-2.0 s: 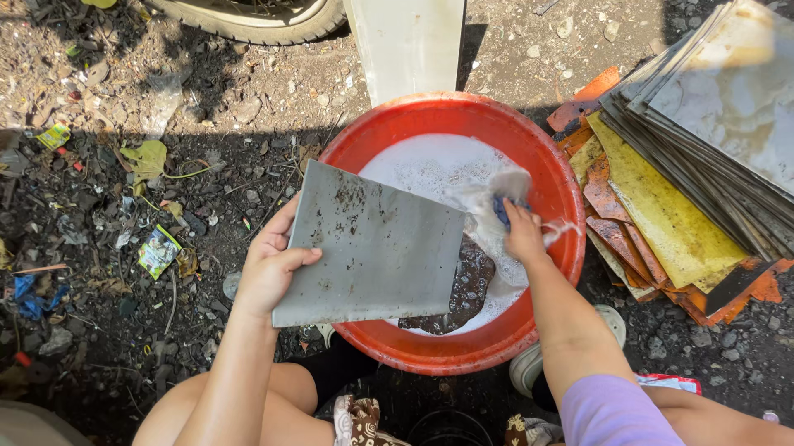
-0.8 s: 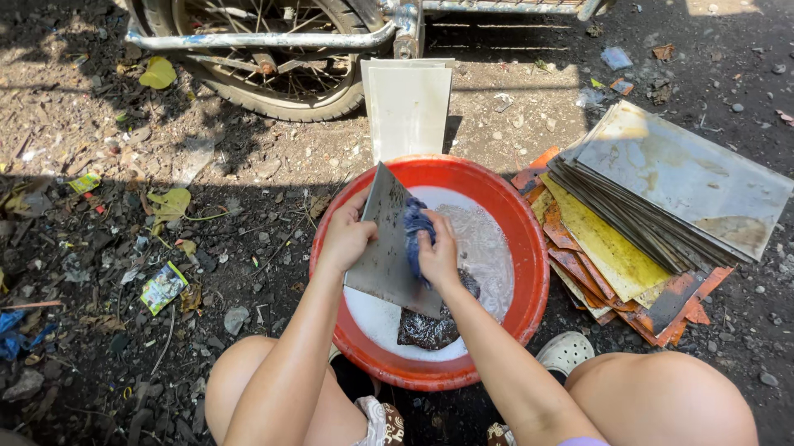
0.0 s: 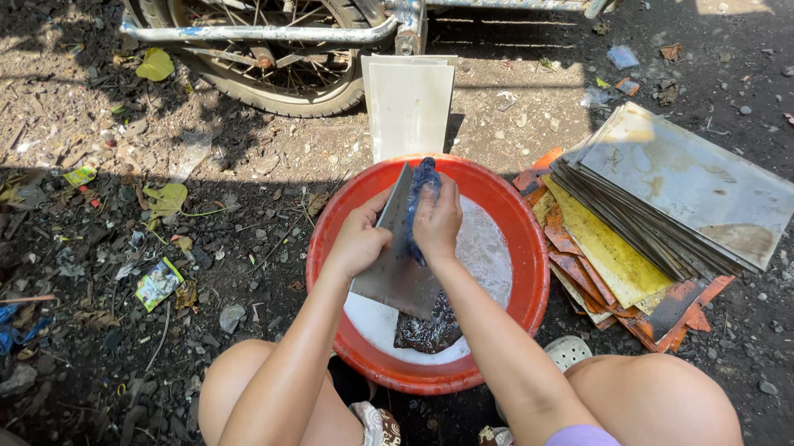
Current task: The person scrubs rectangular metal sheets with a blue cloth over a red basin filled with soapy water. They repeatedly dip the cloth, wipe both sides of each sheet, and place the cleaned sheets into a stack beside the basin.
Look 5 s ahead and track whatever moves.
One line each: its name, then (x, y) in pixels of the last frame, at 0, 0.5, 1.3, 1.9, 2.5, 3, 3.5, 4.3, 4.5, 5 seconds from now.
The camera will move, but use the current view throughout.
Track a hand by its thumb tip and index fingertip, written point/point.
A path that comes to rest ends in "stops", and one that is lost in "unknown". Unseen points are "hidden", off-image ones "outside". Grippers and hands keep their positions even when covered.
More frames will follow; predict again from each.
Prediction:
gray speckled metal sheet: (397, 254) (395, 245) (388, 243) (389, 246) (410, 248) (401, 259) (413, 259) (414, 263) (418, 263) (411, 290)
blue cloth: (422, 196) (430, 236) (413, 231) (449, 257) (399, 242) (423, 267) (454, 253) (453, 275) (447, 258) (441, 214)
left hand: (386, 241)/(400, 189) (382, 239)/(393, 186) (374, 240)/(382, 190) (375, 235)/(376, 195) (391, 217)/(399, 208) (402, 213)/(407, 196) (414, 240)/(421, 196) (420, 235)/(425, 196) (426, 234)/(428, 197) (429, 221)/(436, 207)
right hand: (426, 184)/(434, 172) (435, 220)/(447, 209) (418, 232)/(426, 219) (457, 246)/(466, 242) (400, 251)/(404, 229) (431, 250)/(436, 237) (461, 239)/(465, 244) (460, 260)/(467, 260) (455, 246)/(459, 245) (440, 214)/(442, 217)

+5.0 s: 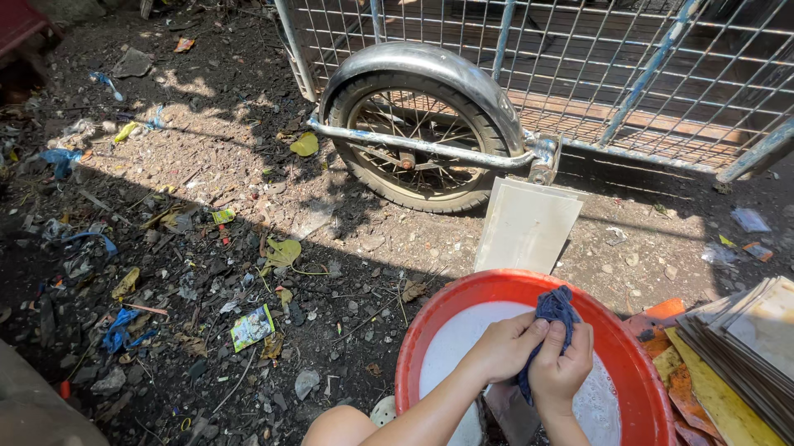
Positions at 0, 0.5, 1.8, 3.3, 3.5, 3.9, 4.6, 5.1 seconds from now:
gray speckled metal sheet: (515, 394) (510, 392) (527, 392) (511, 342) (502, 346) (478, 349) (489, 259) (497, 279)
blue cloth: (553, 322) (543, 306) (563, 311) (483, 359) (512, 407) (486, 340) (571, 342) (548, 349)
left hand: (544, 327)/(549, 314) (535, 322)/(542, 308) (559, 322)/(559, 302) (500, 310)/(504, 285) (494, 314)/(494, 292) (470, 329)/(468, 323) (462, 239)/(461, 226) (464, 260)/(462, 253)
right hand: (554, 323)/(554, 325) (549, 315)/(550, 312) (569, 314)/(573, 301) (488, 370)/(498, 348) (523, 399)/(534, 386) (497, 340)/(505, 325) (589, 332)/(591, 323) (560, 334)/(552, 331)

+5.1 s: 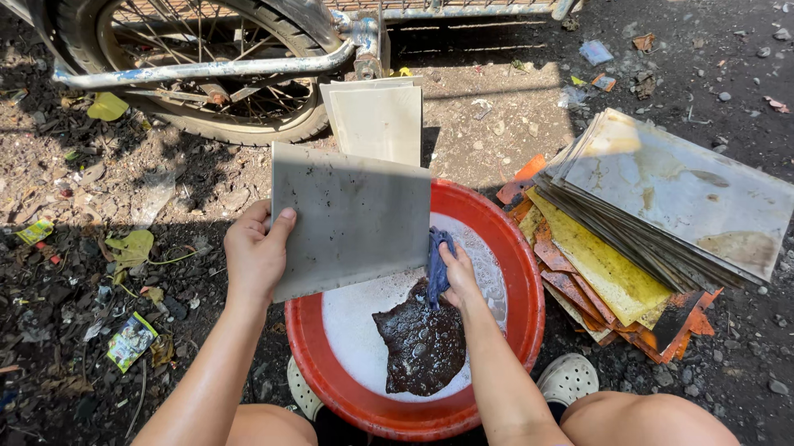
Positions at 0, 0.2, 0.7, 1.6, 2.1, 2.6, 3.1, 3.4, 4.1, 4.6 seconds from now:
gray speckled metal sheet: (350, 218) (334, 231) (359, 249) (346, 127) (390, 136) (394, 127) stops
blue cloth: (438, 260) (460, 261) (445, 256) (466, 275) (468, 277) (472, 285) (478, 288) (503, 272) (582, 222) (586, 218)
gray metal sheet with brown stains: (680, 192) (680, 192) (680, 192) (680, 192) (680, 192) (680, 192) (680, 192) (680, 192) (664, 179) (655, 181)
left hand: (290, 214)/(291, 204) (264, 232)/(266, 221) (289, 256)/(291, 238) (331, 97)/(329, 87) (386, 100)/(398, 78) (562, 176)/(543, 168) (565, 179)/(534, 173) (579, 176)/(552, 162) (547, 177)/(534, 160) (533, 168)/(530, 169)
right hand: (445, 243)/(439, 241) (478, 246)/(461, 238) (433, 243)/(442, 223) (464, 269)/(488, 253) (464, 286)/(481, 267) (464, 292)/(484, 275) (467, 296)/(487, 279) (463, 281)/(483, 276) (557, 228)/(594, 211) (565, 223)/(605, 210)

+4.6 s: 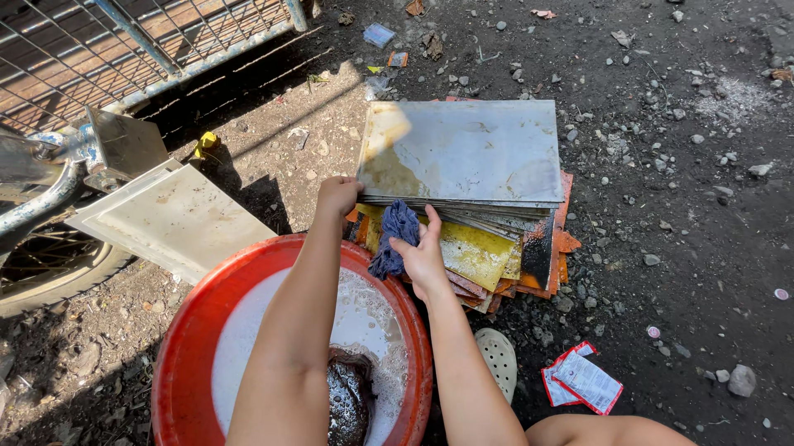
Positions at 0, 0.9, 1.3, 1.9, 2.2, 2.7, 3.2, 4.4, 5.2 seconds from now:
blue cloth: (395, 238) (381, 249) (396, 243) (385, 300) (382, 326) stops
gray metal sheet with brown stains: (459, 151) (447, 165) (447, 162) (445, 168) (436, 160) (445, 166) (447, 160) (440, 158) (128, 426)
left hand: (361, 185)/(360, 187) (354, 224)/(349, 225) (353, 224)/(342, 209) (340, 222)/(328, 212) (350, 221)/(338, 207) (358, 219)/(343, 208) (357, 218)/(347, 207) (355, 216)/(354, 209) outside/(109, 442)
right hand: (394, 239)/(426, 204) (386, 243)/(396, 221) (393, 240)/(421, 225) (379, 300)/(397, 279) (395, 272)/(397, 267) (517, 179)/(528, 169) (526, 166)/(535, 161) (529, 162)/(525, 155) (347, 309)/(341, 291)

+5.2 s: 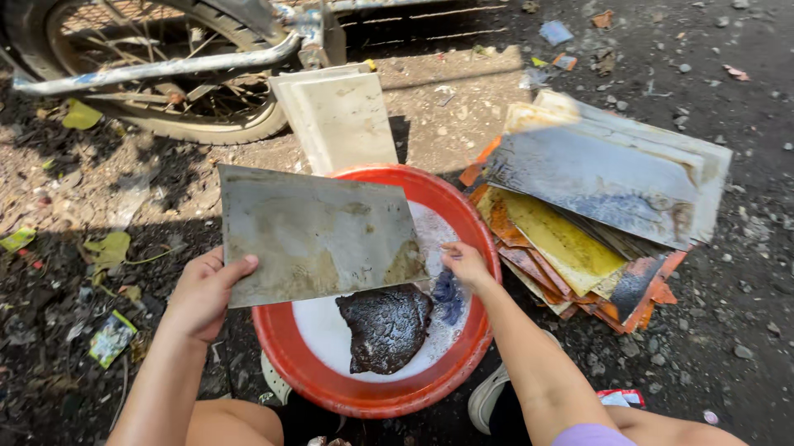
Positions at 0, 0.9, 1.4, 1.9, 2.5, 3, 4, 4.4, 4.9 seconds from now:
blue cloth: (448, 291) (403, 258) (289, 264) (359, 264) (384, 247) (315, 291) (325, 255) (418, 236) (385, 240)
gray metal sheet with brown stains: (320, 233) (304, 299) (303, 288) (295, 286) (301, 284) (302, 283) (297, 296) (297, 289) (305, 285)
left hand: (251, 262)/(260, 253) (263, 324)/(259, 292) (266, 292)/(261, 256) (267, 300)/(262, 252) (273, 300)/(273, 266) (266, 297)/(266, 266) (261, 308)/(260, 272) (257, 307)/(253, 274) (271, 301)/(266, 265)
right hand: (440, 256)/(439, 240) (408, 263)/(408, 228) (287, 284)/(300, 247) (349, 270)/(373, 256) (378, 253)/(398, 242) (321, 313)/(327, 287) (325, 277)/(336, 256) (423, 246)/(421, 234) (451, 315)/(448, 299)

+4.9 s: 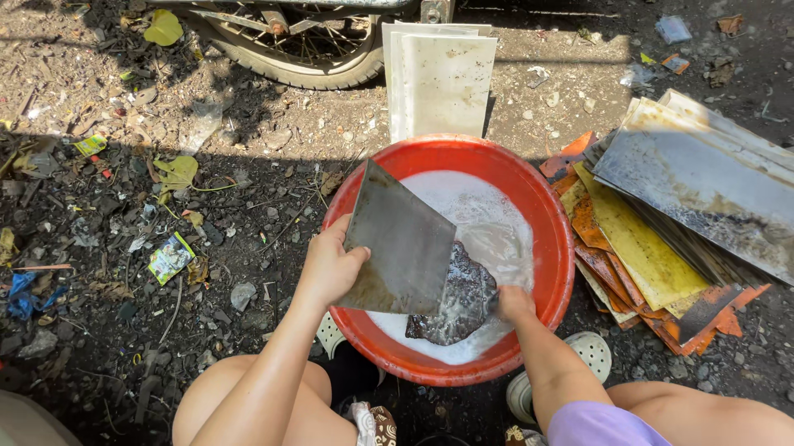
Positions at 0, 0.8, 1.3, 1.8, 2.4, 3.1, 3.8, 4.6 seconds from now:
blue cloth: (458, 218) (395, 209) (393, 171) (393, 173) (412, 168) (435, 243) (416, 258) (464, 227)
gray metal sheet with brown stains: (395, 244) (386, 261) (386, 251) (389, 255) (392, 252) (377, 241) stops
left hand: (362, 252)/(361, 217) (365, 238)/(373, 193) (358, 246)/(370, 193) (361, 240)/(375, 189) (365, 237)/(384, 187) (339, 246)/(352, 191) (349, 249)/(362, 197) (334, 255)/(343, 203)
right hand: (495, 305)/(494, 290) (423, 212)/(413, 187) (403, 200)/(392, 166) (406, 199)/(399, 164) (406, 184)/(421, 153) (427, 239)/(441, 221) (412, 263)/(421, 238) (464, 222)/(467, 210)

